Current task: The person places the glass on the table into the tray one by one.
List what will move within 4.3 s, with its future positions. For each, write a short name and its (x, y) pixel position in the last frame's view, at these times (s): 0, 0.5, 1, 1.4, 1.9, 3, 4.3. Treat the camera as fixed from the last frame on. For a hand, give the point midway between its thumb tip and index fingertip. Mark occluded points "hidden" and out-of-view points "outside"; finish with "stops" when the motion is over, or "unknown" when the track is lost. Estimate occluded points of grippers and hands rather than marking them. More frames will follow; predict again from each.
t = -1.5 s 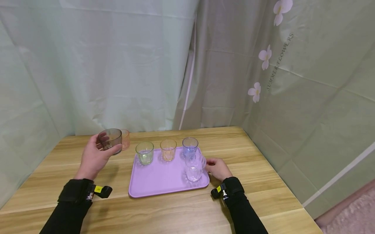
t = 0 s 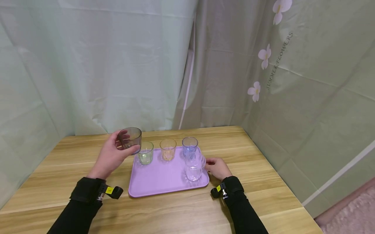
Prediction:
smoky gray glass: (131, 140) (137, 142) (144, 144) (148, 149) (155, 154) (166, 163) (170, 169)
left hand: (126, 138) (132, 140) (139, 144) (143, 148) (151, 153) (161, 164) (165, 170)

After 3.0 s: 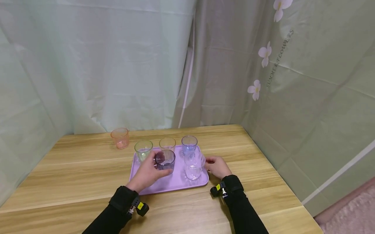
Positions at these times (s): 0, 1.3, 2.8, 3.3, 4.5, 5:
smoky gray glass: (165, 162) (170, 168) stops
left hand: (161, 163) (164, 169) (157, 162) (153, 160) (133, 148) (125, 142)

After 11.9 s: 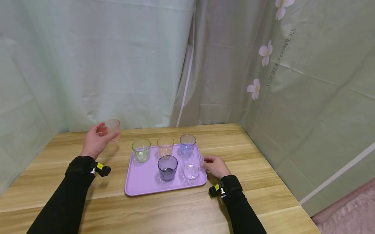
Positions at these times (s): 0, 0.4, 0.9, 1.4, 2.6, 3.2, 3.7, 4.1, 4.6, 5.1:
pink glass: (112, 131) (113, 130) (113, 129) (114, 129) (120, 133) (122, 138) (124, 144) (127, 148) (131, 155) (134, 160)
left hand: (103, 127) (103, 126) (104, 125) (105, 125) (112, 129) (114, 135) (117, 141) (119, 145) (124, 152) (129, 158)

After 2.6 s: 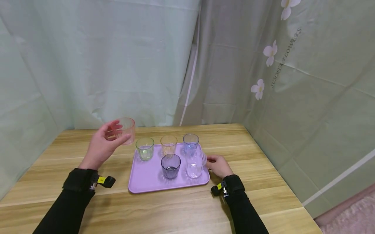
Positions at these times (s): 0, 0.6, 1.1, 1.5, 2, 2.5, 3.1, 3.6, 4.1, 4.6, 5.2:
pink glass: (125, 131) (127, 137) (129, 142) (131, 146) (134, 153) (138, 158) (142, 163) (144, 168) stops
left hand: (116, 127) (118, 133) (122, 139) (123, 143) (128, 150) (132, 156) (136, 162) (137, 166) (137, 168) (138, 168) (137, 163)

